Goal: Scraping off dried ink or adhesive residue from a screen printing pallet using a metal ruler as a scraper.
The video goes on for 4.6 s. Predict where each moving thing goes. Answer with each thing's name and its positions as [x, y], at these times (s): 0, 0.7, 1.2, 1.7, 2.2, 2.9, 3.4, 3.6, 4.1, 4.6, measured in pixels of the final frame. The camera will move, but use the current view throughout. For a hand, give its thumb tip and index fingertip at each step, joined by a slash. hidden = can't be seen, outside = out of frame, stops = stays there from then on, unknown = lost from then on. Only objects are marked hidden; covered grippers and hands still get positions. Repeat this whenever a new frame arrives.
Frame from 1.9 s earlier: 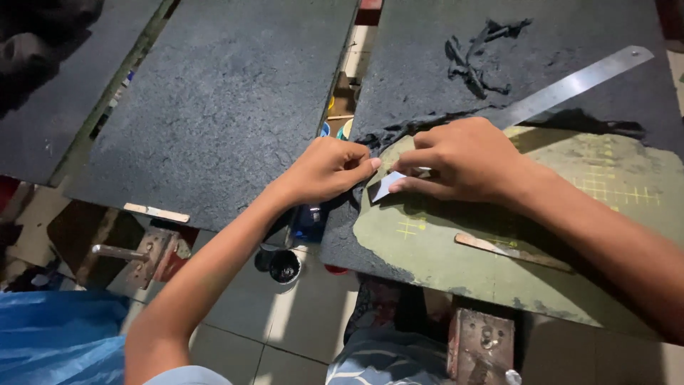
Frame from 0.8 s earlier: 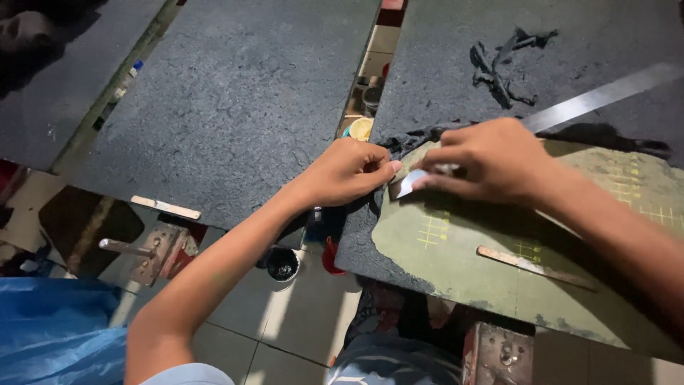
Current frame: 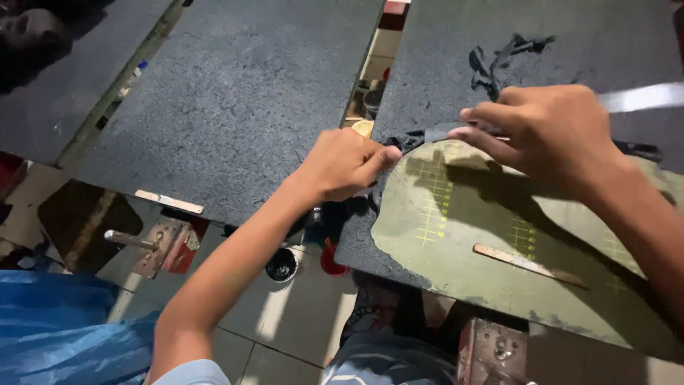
long metal ruler: [577, 108] [646, 107] [607, 121] [570, 132] [549, 125] [557, 119] [564, 126] [609, 130] [665, 104] [634, 109]
long peeled strip of black residue: [502, 135] [519, 125] [523, 128] [513, 124] [508, 122] [508, 127] [508, 127] [509, 132] [516, 128] [520, 135]
left hand: [397, 151]/[360, 175] [415, 162]/[381, 168] [404, 161]/[370, 158] [392, 160]/[371, 168] [397, 160]/[377, 169] [394, 157]/[377, 168] [402, 155]/[372, 171] [407, 145]/[361, 150] [437, 159]/[389, 137] [418, 146]/[391, 145]
right hand: [459, 139]/[468, 121] [481, 122]/[504, 111] [460, 150]/[475, 136] [434, 184]/[450, 173] [419, 177]/[438, 171] [435, 154]/[450, 145] [433, 162]/[443, 145] [467, 133]/[477, 120] [503, 104]/[524, 89] [483, 136]/[495, 125]

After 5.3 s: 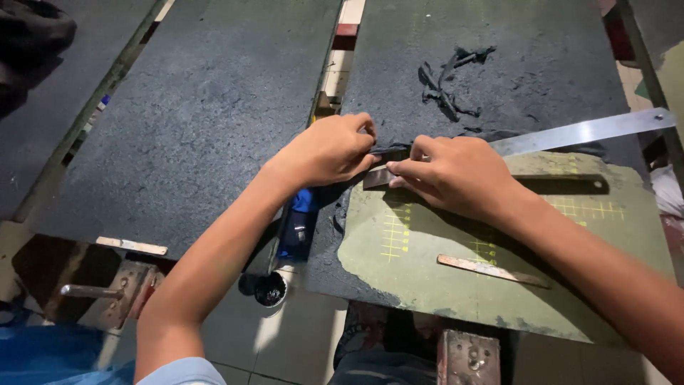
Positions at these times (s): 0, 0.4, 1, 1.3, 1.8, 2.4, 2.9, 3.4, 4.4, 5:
long metal ruler: [520, 144] [511, 150] [500, 146] [514, 138] [516, 139] [530, 148] [518, 165] [509, 168] [533, 163] [616, 144]
left hand: [371, 157]/[355, 154] [371, 163]/[356, 141] [363, 157]/[372, 136] [373, 158]/[368, 135] [370, 156]/[368, 136] [375, 154]/[355, 153] [374, 155]/[356, 145] [371, 155]/[355, 146] [373, 156]/[352, 147] [379, 152]/[348, 158]
right hand: [397, 180]/[407, 178] [395, 181]/[400, 177] [394, 175]/[403, 173] [408, 166]/[403, 155] [410, 166]/[408, 152] [415, 165]/[436, 156] [396, 176]/[417, 168] [392, 180]/[407, 175] [407, 177]/[424, 168] [479, 140]/[506, 156]

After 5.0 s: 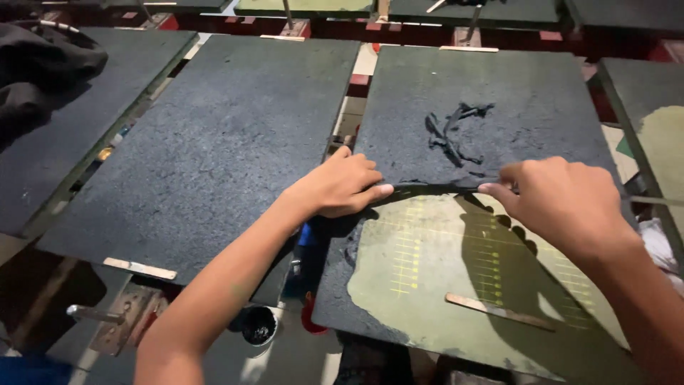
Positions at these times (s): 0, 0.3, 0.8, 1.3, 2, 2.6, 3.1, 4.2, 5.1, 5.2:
long metal ruler: [609, 197] [635, 191] [635, 192] [635, 193] [583, 224] [577, 257] [589, 263] [593, 261] [583, 263] [599, 265]
long peeled strip of black residue: [470, 188] [476, 188] [489, 187] [479, 181] [476, 178] [489, 181] stops
left hand: [390, 192]/[360, 196] [396, 147]/[379, 162] [454, 201]/[441, 184] [454, 177]/[441, 175] [452, 172]/[445, 173] [452, 170]/[447, 174] [455, 173]/[444, 173] [454, 172]/[440, 171] stops
right hand: [485, 187]/[509, 202] [491, 178]/[521, 198] [497, 179]/[510, 184] [497, 196]/[508, 192] [461, 196]/[471, 204] [459, 207]/[469, 211] [472, 210]/[483, 219] [481, 206]/[489, 211] [465, 210]/[476, 206] [481, 206]/[494, 214]

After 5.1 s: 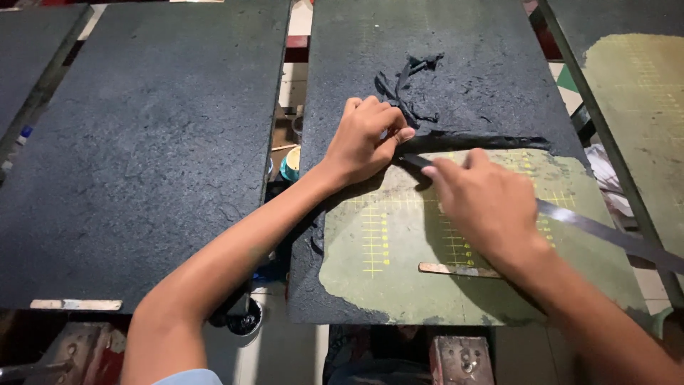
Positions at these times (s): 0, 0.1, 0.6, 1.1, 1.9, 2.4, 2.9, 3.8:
long metal ruler: [545, 209] [560, 209] [606, 185] [611, 164] [565, 205] [573, 207] [595, 197] [570, 210]
long peeled strip of black residue: [449, 141] [447, 141] [448, 141] [465, 142] [463, 138] [457, 137] [458, 135] [464, 135]
left hand: [410, 131]/[397, 136] [410, 131]/[395, 136] [395, 111]/[400, 130] [447, 167]/[397, 136] [432, 136]/[408, 143] [433, 130]/[407, 141] [440, 130]/[398, 127] [439, 125]/[410, 131]
right hand: [428, 173]/[438, 167] [443, 166]/[456, 171] [506, 141]/[514, 141] [545, 127]/[544, 137] [445, 171]/[441, 166] [454, 169]/[452, 165] [473, 156]/[481, 153] [451, 168]/[451, 163]

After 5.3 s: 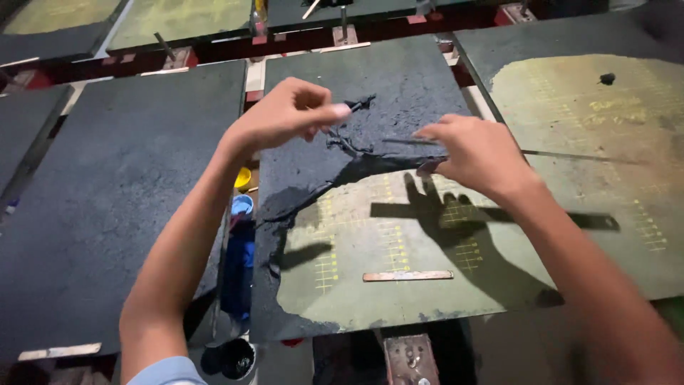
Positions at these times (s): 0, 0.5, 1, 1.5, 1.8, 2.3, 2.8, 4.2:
long metal ruler: [524, 152] [489, 153] stops
long peeled strip of black residue: [385, 164] [367, 167] stops
left hand: [346, 116]/[328, 131] [318, 200]/[309, 192] [311, 191]/[301, 178] [315, 213]/[283, 202] [308, 203]/[282, 203] [299, 193]/[271, 198] [291, 166]/[279, 200] [291, 207]/[263, 213]
right hand: [437, 170]/[422, 140] [430, 164]/[424, 152] [447, 155]/[417, 144] [448, 158]/[418, 144] stops

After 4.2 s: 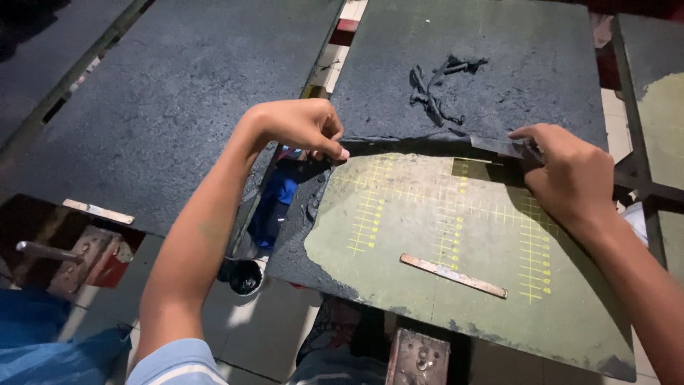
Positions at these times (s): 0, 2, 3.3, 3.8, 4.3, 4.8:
long metal ruler: [609, 176] hidden [471, 165] [474, 168] [440, 175] [452, 170]
small scrap of black residue: [311, 211] hidden hidden hidden [251, 217] [234, 238]
left hand: [346, 158]/[315, 154] [315, 208]/[294, 214] [344, 215]/[284, 228] [331, 217]/[298, 232] [281, 190]/[262, 214] [291, 218]/[285, 163]
right hand: [546, 169]/[516, 137] [616, 144]/[616, 139] [381, 189]/[397, 186] [381, 186]/[398, 183] [346, 227]/[347, 215] [362, 211]/[377, 203]

